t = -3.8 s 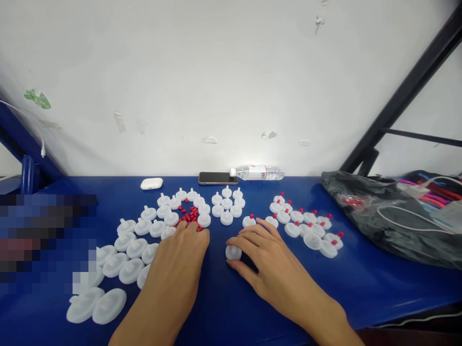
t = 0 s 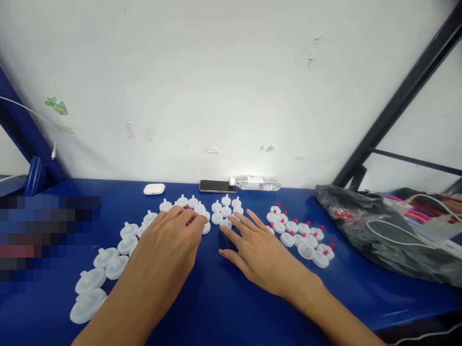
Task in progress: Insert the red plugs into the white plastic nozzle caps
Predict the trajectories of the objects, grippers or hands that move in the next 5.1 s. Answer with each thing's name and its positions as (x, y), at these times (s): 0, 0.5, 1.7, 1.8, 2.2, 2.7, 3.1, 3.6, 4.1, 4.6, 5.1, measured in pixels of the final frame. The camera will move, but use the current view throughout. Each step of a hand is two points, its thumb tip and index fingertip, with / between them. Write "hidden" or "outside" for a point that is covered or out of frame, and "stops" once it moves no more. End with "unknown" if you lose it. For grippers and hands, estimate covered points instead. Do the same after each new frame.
white plastic nozzle cap: (225, 224) hidden hidden hidden (220, 265) (244, 246) (256, 253) (259, 265) (254, 265) (250, 264) (238, 278)
small red plug: hidden hidden hidden hidden hidden hidden (250, 263) hidden hidden hidden (232, 284)
left hand: (191, 228)/(203, 231) (208, 247)/(216, 258) (212, 246)/(218, 256) (212, 247)/(218, 258) (214, 255)/(221, 261) (233, 242)/(241, 250) (248, 258)/(257, 267) (249, 269)/(261, 276) (250, 266)/(257, 276) (212, 242)/(221, 247) (197, 251)/(202, 241)
right hand: (222, 252)/(221, 230) (213, 297)/(210, 262) (222, 276)/(209, 264) (223, 276)/(209, 265) (236, 270)/(227, 270) (247, 263)/(242, 231) (254, 267)/(246, 243) (253, 271)/(247, 254) (254, 269)/(246, 246) (245, 265)/(239, 260) (225, 280)/(229, 280)

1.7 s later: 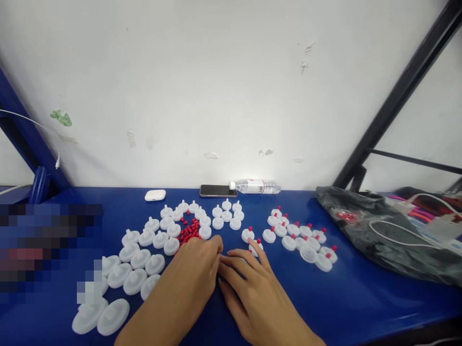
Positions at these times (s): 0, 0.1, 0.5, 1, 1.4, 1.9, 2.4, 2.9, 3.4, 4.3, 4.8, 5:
white plastic nozzle cap: (256, 249) (256, 249) (256, 249) (256, 249) (256, 249) (256, 249) (256, 249) (256, 249) (256, 249) (256, 249) (261, 240) (267, 239)
white plastic nozzle cap: hidden hidden (221, 270) (243, 250) (255, 257) (258, 269) (253, 269) (249, 268) (238, 282) (234, 289) (240, 253) hidden
small red plug: hidden hidden hidden hidden (250, 267) hidden hidden hidden (234, 289) (241, 256) (244, 244) hidden
left hand: (213, 251)/(219, 261) (213, 252)/(219, 263) (215, 260)/(222, 266) (233, 247)/(241, 254) (248, 262)/(257, 271) (250, 273)/(261, 280) (250, 270)/(258, 280) (212, 247)/(221, 251) (198, 256)/(203, 246) (189, 253)/(198, 260) (193, 253)/(198, 258) (196, 252)/(201, 255)
right hand: (223, 281)/(210, 269) (225, 281)/(210, 270) (237, 274)/(228, 275) (248, 267)/(242, 235) (254, 271)/(247, 247) (254, 275)/(248, 258) (255, 274)/(246, 250) (246, 269)/(239, 265) (226, 285)/(230, 285) (220, 291)/(220, 291) (244, 260)/(232, 248) (242, 261)/(235, 239)

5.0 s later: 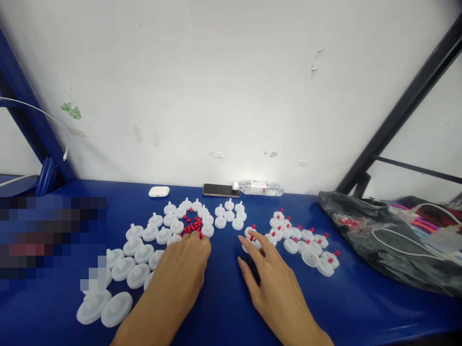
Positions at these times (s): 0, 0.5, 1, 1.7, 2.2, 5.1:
white nozzle cap with red plug: (250, 233) (256, 233) (264, 227) (264, 227) (264, 227) hidden
white plastic nozzle cap: (238, 223) (238, 223) (238, 223) (238, 223) (238, 223) (244, 237)
left hand: (199, 250)/(203, 253) (204, 248)/(208, 257) (205, 251)/(210, 260) (211, 245)/(215, 255) (212, 245)/(216, 253) unknown
right hand: (244, 261)/(237, 238) (238, 260)/(241, 235) (261, 244)/(249, 241) (263, 242)/(252, 231) (250, 252)/(245, 236) (244, 259)/(236, 238)

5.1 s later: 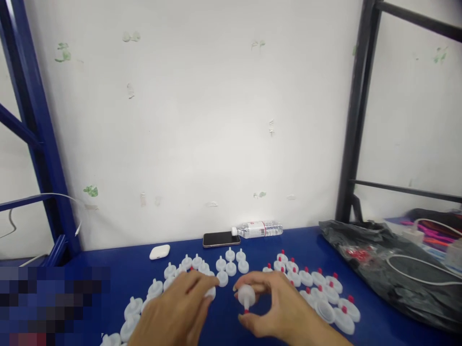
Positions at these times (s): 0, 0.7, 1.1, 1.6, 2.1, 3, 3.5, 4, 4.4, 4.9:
white plastic nozzle cap: (246, 296) (256, 311) (257, 304) stops
white plastic nozzle cap: (243, 266) (243, 266) (244, 268) (243, 263) (239, 278) (233, 293) (226, 295) (223, 302) (224, 300) (261, 285)
small red plug: (246, 310) (254, 304) (258, 300) stops
small red plug: hidden hidden hidden hidden hidden (223, 300) (226, 316) (226, 312) (225, 305) (260, 275)
right hand: (245, 325)/(235, 300) (249, 305)/(246, 316) (246, 262)/(242, 259) (246, 261)/(247, 262) (238, 287)/(237, 284) (238, 307)/(218, 287) (232, 298)/(214, 290) (230, 304)/(217, 303) (229, 302)/(222, 300) (244, 267)/(249, 269)

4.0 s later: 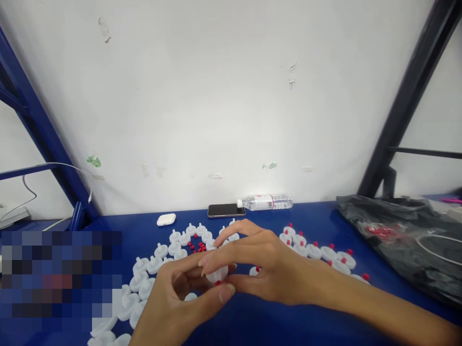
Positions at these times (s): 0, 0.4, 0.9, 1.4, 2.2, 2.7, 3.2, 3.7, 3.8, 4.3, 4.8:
white plastic nozzle cap: (217, 273) (218, 271) (262, 255) stops
white plastic nozzle cap: (243, 228) (243, 228) (243, 228) (247, 240) (230, 255) (227, 258) (218, 257) (214, 276) (214, 275) (236, 234) hidden
small red plug: (219, 284) (218, 276) (262, 246) (262, 246) hidden hidden hidden hidden hidden hidden hidden
small red plug: hidden hidden hidden hidden hidden (216, 266) (220, 273) (218, 289) (219, 291) (234, 230) hidden
left hand: (236, 286)/(234, 272) (227, 272)/(229, 258) (174, 259)/(192, 253) (176, 276)/(180, 281) (177, 271)/(182, 275) (211, 268)/(223, 266) (223, 273)/(211, 251) (240, 292)/(236, 270) (242, 298)/(237, 271) (201, 255)/(203, 251) (203, 268)/(208, 270)
right hand: (221, 279)/(203, 279) (219, 277)/(211, 275) (245, 238)/(251, 240) (246, 235)/(246, 240) (233, 254)/(234, 257) (227, 265)/(223, 263) (223, 270)/(207, 247) (218, 286)/(210, 281) (218, 287)/(211, 282) (234, 237)/(232, 237) (243, 236)/(238, 228)

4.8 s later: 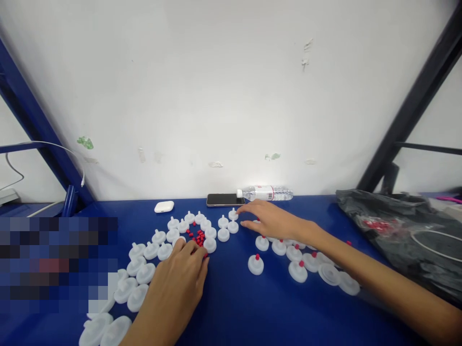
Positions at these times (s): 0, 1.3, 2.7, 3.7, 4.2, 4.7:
white plastic nozzle cap: (232, 227) (230, 248) (226, 253) (222, 251) (219, 252) (215, 257)
left hand: (202, 254)/(206, 256) (209, 264)/(217, 249) (211, 246)/(221, 237) (222, 256)/(228, 255) (224, 249)/(224, 243) (231, 270)/(234, 243)
right hand: (243, 225)/(238, 217) (230, 244)/(229, 248) (228, 262)/(215, 232) (225, 261)/(209, 240) (224, 258)/(210, 245) (226, 262)/(213, 263)

